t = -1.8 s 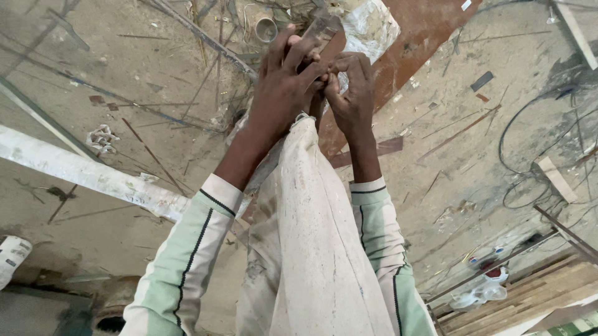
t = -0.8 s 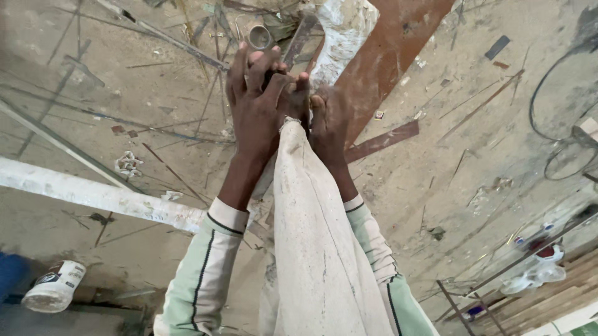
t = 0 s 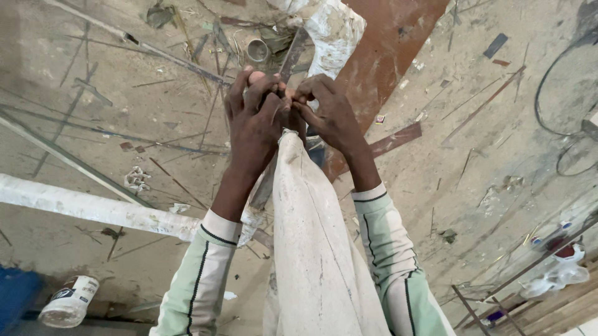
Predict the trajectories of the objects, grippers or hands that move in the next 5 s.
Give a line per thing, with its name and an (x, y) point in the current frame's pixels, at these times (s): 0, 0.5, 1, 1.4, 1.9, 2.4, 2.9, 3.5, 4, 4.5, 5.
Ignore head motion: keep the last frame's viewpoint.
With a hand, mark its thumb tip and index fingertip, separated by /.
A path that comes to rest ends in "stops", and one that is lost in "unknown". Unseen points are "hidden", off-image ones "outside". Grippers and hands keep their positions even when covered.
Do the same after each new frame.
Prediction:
left hand: (286, 106)/(283, 98) (295, 113)/(291, 102) (303, 112)/(300, 106) (297, 110)/(294, 108) (292, 103)/(283, 108) (296, 108)/(289, 105) (297, 108)/(293, 105) (299, 117)/(297, 110) (301, 118)/(299, 111) (302, 117)/(300, 111) (305, 115)/(304, 111)
right hand: (298, 104)/(300, 94) (309, 103)/(307, 96) (305, 104)/(303, 94) (301, 107)/(301, 95) (296, 107)/(298, 96) (300, 103)/(300, 94) (309, 100)/(306, 96) (311, 104)/(310, 98) (311, 108)/(307, 99) (309, 108)/(308, 100) (313, 107)/(312, 99)

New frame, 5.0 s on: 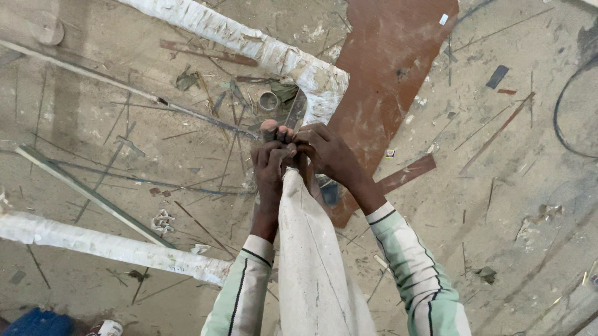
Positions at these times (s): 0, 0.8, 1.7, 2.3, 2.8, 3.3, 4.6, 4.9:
left hand: (293, 156)/(290, 152) (299, 140)/(293, 132) (279, 142)/(281, 133) (278, 141)/(278, 136) (288, 142)/(283, 134) (289, 150)/(288, 139) (270, 129)/(262, 130) (267, 130)/(263, 130)
right hand: (299, 148)/(297, 141) (313, 156)/(321, 143) (291, 147)/(293, 143) (290, 144)/(291, 138) (310, 153)/(311, 157) (305, 143)/(310, 133) (287, 151)/(286, 140) (290, 150)/(291, 129)

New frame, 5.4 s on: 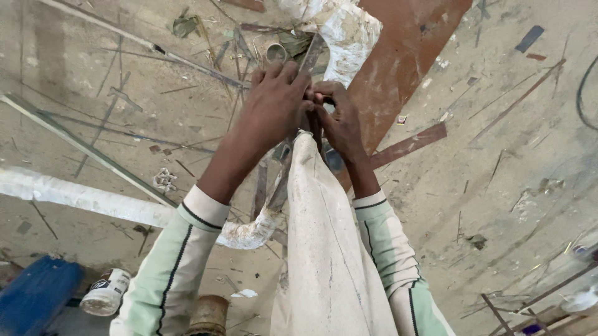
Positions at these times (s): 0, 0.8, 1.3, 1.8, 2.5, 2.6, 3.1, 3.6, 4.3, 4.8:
left hand: (309, 106)/(304, 82) (280, 65)/(290, 90) (262, 94)/(274, 95) (259, 136)/(266, 131) (160, 208)/(124, 221) (157, 210)/(120, 222) (157, 210)/(120, 220) (156, 208)/(120, 221) (158, 211)/(119, 225) (156, 212)/(116, 225)
right hand: (312, 100)/(314, 91) (318, 100)/(320, 93) (307, 108)/(318, 71) (390, 147)/(381, 123) (299, 34)/(308, 38) (301, 34)/(303, 40) (309, 34)/(296, 42) (301, 30)/(296, 35) (298, 24)/(313, 25) (283, 45)/(295, 33)

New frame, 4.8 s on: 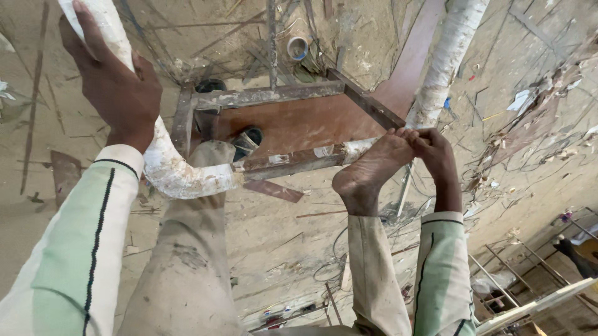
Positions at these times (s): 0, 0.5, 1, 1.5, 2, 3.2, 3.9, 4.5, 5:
left hand: (132, 68)/(81, 25) (131, 61)/(76, 17) (136, 65)/(80, 18) (133, 64)/(80, 19) (139, 61)/(76, 13) (158, 83)/(81, 41) (150, 108)/(76, 78) (150, 106)/(77, 75) (145, 105)/(69, 74)
right hand: (413, 134)/(416, 134) (414, 141)/(417, 142) (420, 141)/(423, 142) (422, 145)/(424, 141) (417, 142)/(421, 147) (413, 144)/(415, 145) (394, 177)/(413, 153) (434, 167)/(431, 158) (420, 161)/(417, 154)

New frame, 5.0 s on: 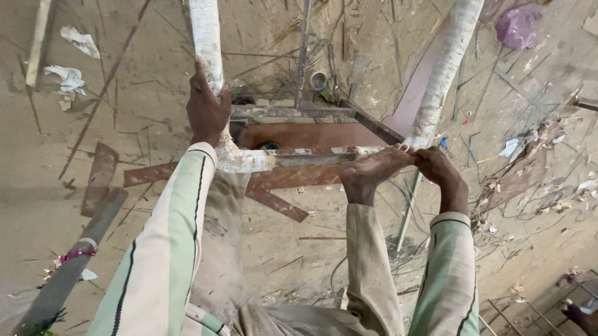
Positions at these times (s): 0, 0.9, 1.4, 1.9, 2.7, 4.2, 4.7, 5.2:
left hand: (226, 86)/(194, 56) (231, 90)/(200, 59) (237, 92)/(209, 62) (237, 91)/(208, 62) (239, 90)/(210, 60) (241, 81)/(200, 43) (222, 127)/(199, 112) (219, 128)/(203, 122)
right hand: (415, 159)/(412, 156) (411, 148)/(412, 150) (410, 143)/(412, 151) (410, 140)/(410, 144) (409, 142)/(412, 145) (404, 126)/(401, 131) (399, 113)/(396, 119) (401, 110)/(392, 112)

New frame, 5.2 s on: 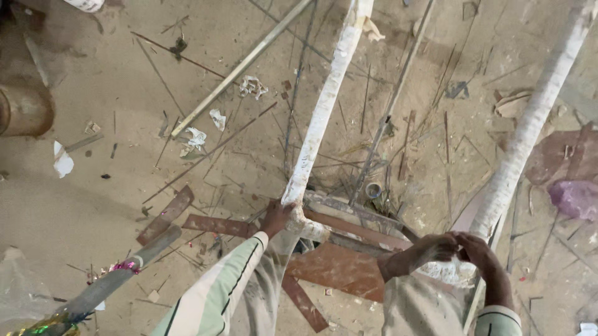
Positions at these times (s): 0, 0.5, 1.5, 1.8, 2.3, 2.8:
right hand: (452, 228)/(443, 229) (445, 233)/(453, 241) (451, 243)/(454, 245) (463, 243)/(461, 246) (451, 242)/(450, 245) (453, 237)/(449, 238)

